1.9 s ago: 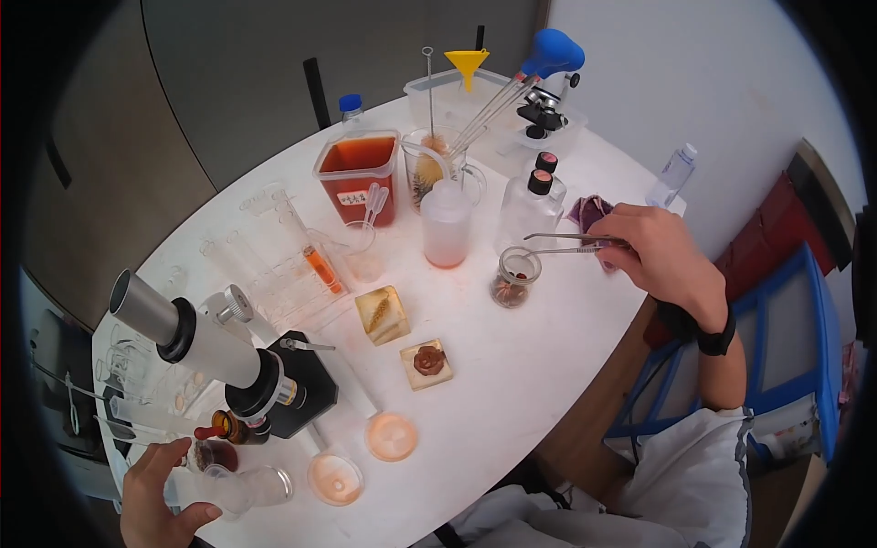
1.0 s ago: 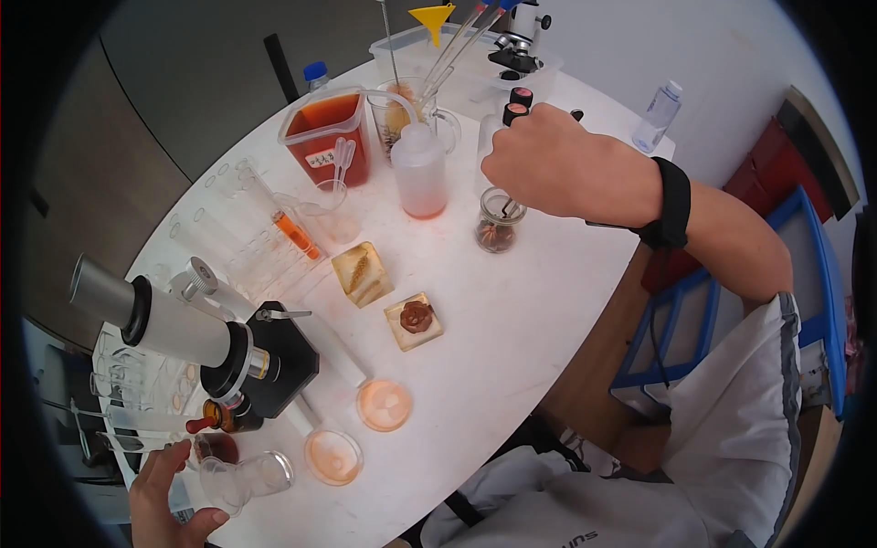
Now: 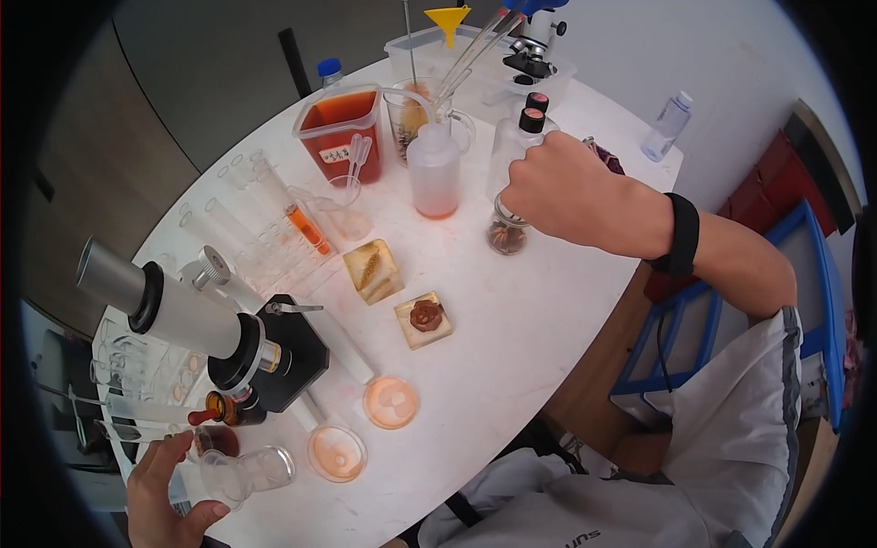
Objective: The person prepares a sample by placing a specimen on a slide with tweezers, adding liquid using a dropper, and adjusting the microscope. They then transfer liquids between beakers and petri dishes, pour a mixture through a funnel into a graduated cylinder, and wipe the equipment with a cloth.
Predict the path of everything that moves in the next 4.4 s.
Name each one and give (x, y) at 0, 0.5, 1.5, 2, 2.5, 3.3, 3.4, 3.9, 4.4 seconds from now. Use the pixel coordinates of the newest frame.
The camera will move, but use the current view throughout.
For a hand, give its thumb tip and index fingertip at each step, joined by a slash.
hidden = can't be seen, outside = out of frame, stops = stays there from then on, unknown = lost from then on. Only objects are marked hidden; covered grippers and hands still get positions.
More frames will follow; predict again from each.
metal tweezers: (530, 194) (539, 172) (467, 337) (561, 181) (533, 198) (541, 180) (544, 185) (549, 186) (539, 196)
small round dark red specimen: hidden (488, 192) (380, 417) stops
left hand: (218, 505)/(190, 439) (243, 519)/(184, 437) (240, 513)/(184, 435) (237, 508)/(184, 434) (235, 519)/(182, 439) stops
right hand: (537, 197)/(545, 205) (586, 161)/(589, 159) (514, 336)/(482, 312) (601, 180)/(599, 173) (559, 177)/(559, 176) (574, 173)/(573, 166) (576, 180)/(573, 172) (579, 186)/(582, 176) (572, 187)/(576, 181)

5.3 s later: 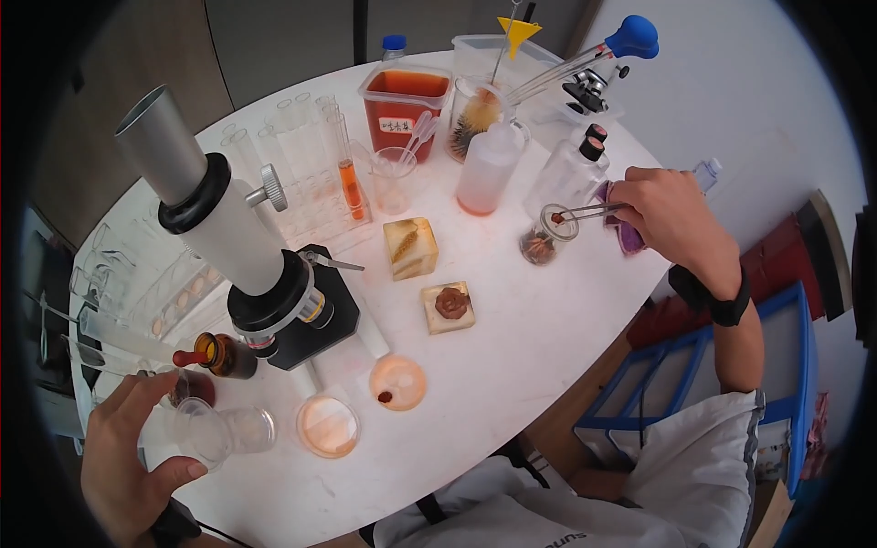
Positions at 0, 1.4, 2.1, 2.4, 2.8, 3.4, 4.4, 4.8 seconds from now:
metal tweezers: (593, 211) (593, 220) (610, 226) (610, 226) (508, 355) (379, 410) (363, 423) (344, 429)
oblong brown specimen: (556, 218) (553, 224) (562, 230) (562, 227) (354, 417) (264, 469) (296, 448) (295, 450)
left hand: (224, 488)/(165, 379) (217, 482)/(161, 381) (218, 481)/(163, 381) (218, 478)/(162, 381) (214, 484)/(168, 387) (210, 491)/(158, 394) (209, 481)/(161, 390) (206, 482)/(161, 399)
right hand: (625, 213)/(625, 206) (619, 222)/(626, 222) (643, 233)/(643, 226) (643, 236)/(641, 225) (555, 359)/(549, 341) (421, 415)/(405, 396) (418, 422)/(379, 410) (396, 439)/(366, 419)

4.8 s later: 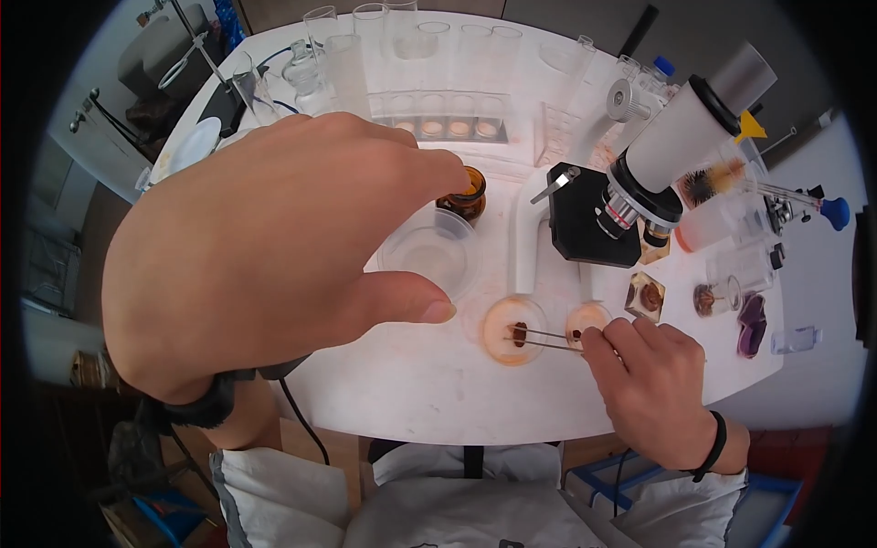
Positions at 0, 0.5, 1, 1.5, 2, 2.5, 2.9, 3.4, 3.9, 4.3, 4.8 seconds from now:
metal tweezers: (562, 341) (562, 337) (580, 339) (786, 320) (762, 315) (704, 312) (681, 319) (684, 322) (721, 323) (721, 323) hidden
left hand: (407, 314)/(432, 183) (407, 315)/(427, 189) (405, 311)/(431, 185) (416, 322)/(422, 171) (418, 328)/(422, 168) (412, 327)/(441, 180) (415, 315)/(445, 178) (386, 299)/(430, 188) (415, 135)/(417, 113) (427, 337)/(432, 211) (395, 288)/(420, 230)
right hand: (606, 373)/(602, 342) (608, 364)/(604, 347) (628, 359)/(622, 342) (788, 342)/(791, 335) (769, 333)/(772, 328) (701, 342)/(707, 325) (685, 342)/(687, 327) (694, 338)/(705, 308) (680, 349)/(701, 345) (587, 265)/(577, 232) (473, 185)/(466, 168)

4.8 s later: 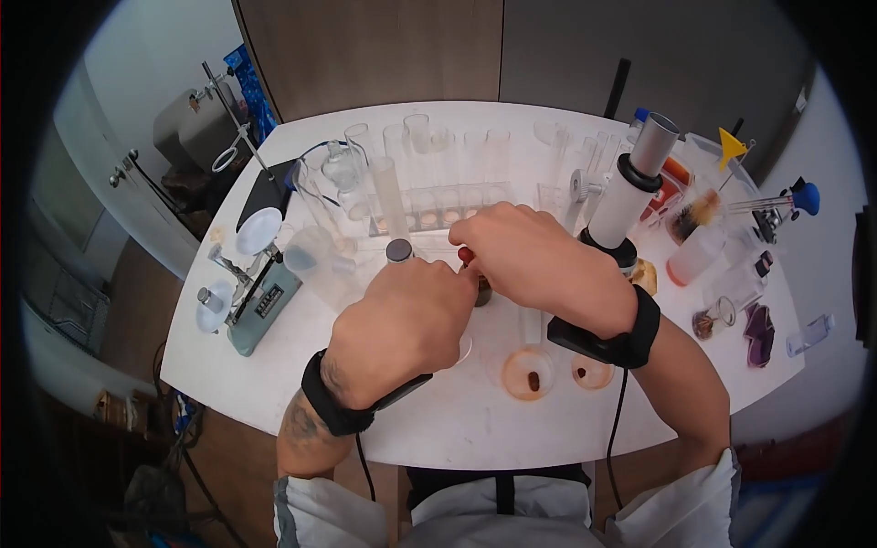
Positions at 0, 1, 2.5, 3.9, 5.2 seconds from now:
glass dropper with red bulb: (466, 255) (478, 241) (565, 359) (564, 360) (479, 236)
left hand: (433, 340)/(448, 299) (432, 347)/(426, 277) (428, 332)/(420, 282) (422, 334)/(418, 294) (429, 335)/(421, 285)
right hand: (483, 264)/(477, 252) (483, 243)/(490, 240) (577, 362)/(585, 347) (574, 361)/(582, 352) (481, 240)/(492, 236)

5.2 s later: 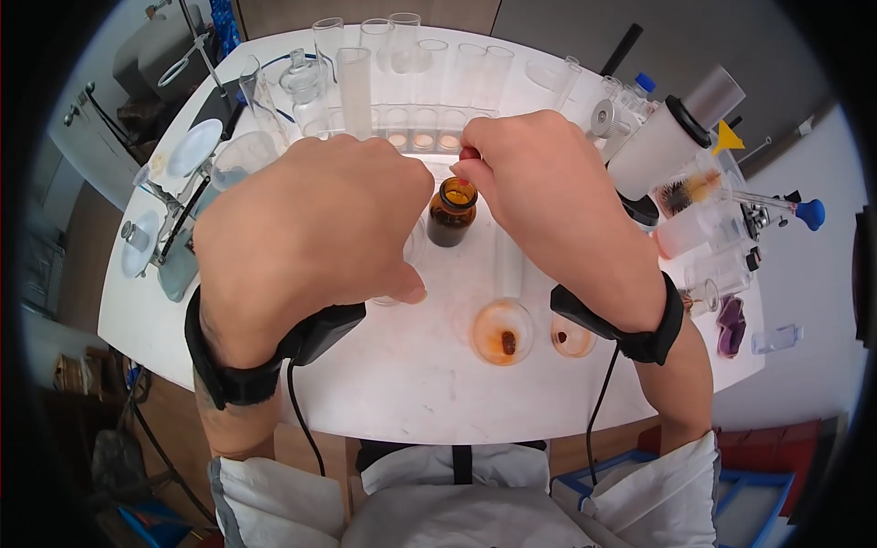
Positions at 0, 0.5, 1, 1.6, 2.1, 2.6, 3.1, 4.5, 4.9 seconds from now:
glass dropper with red bulb: (467, 159) (469, 166) (479, 167) (627, 224) (628, 332) (620, 330) (624, 330) (531, 185) (497, 179)
left hand: (393, 282)/(386, 213) (391, 283)/(383, 211) (394, 285)/(386, 211) (384, 281)/(377, 224) (385, 282)/(387, 224) (380, 287)/(384, 224) (384, 283)/(383, 220) (386, 290)/(396, 199) (388, 285)/(388, 197)
right hand: (472, 164)/(485, 162) (471, 168)/(485, 168) (491, 154)/(505, 148) (674, 224)/(673, 203) (649, 336)/(657, 321) (637, 333)/(645, 320) (641, 329)/(647, 321) (590, 208)/(581, 171) (498, 183)/(498, 168)

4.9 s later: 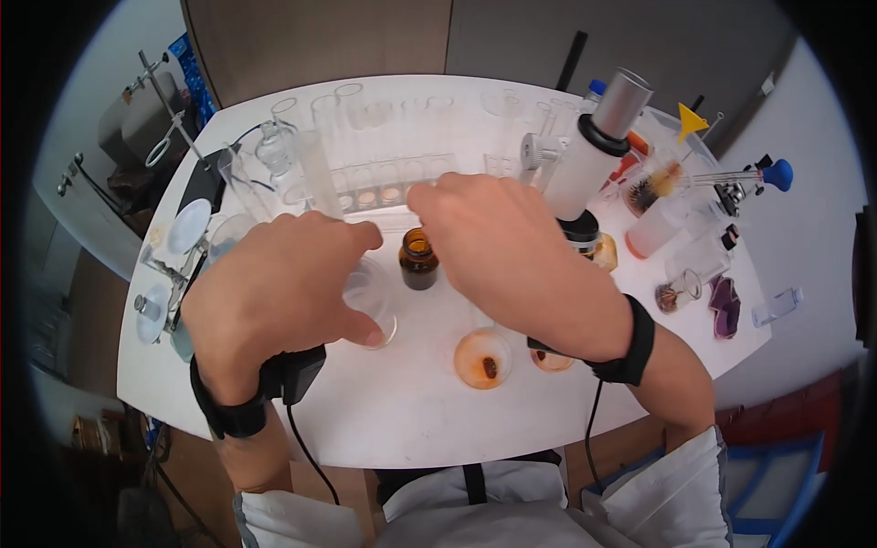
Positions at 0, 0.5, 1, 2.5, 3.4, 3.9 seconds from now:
glass dropper with red bulb: (444, 227) (415, 227) stops
test tube of orange liquid: hidden (587, 179) (587, 179) (597, 162) (651, 341) (579, 361)
left hand: (364, 332)/(356, 258) (366, 340)/(366, 260) (374, 344)/(369, 264) (377, 343)/(371, 266) (372, 335)/(378, 259) (353, 351)/(369, 254)
right hand: (443, 232)/(442, 219) (457, 291)/(454, 244) (624, 167)/(632, 162) (602, 138)/(612, 144) (645, 343)/(645, 318) (585, 377)/(583, 358)

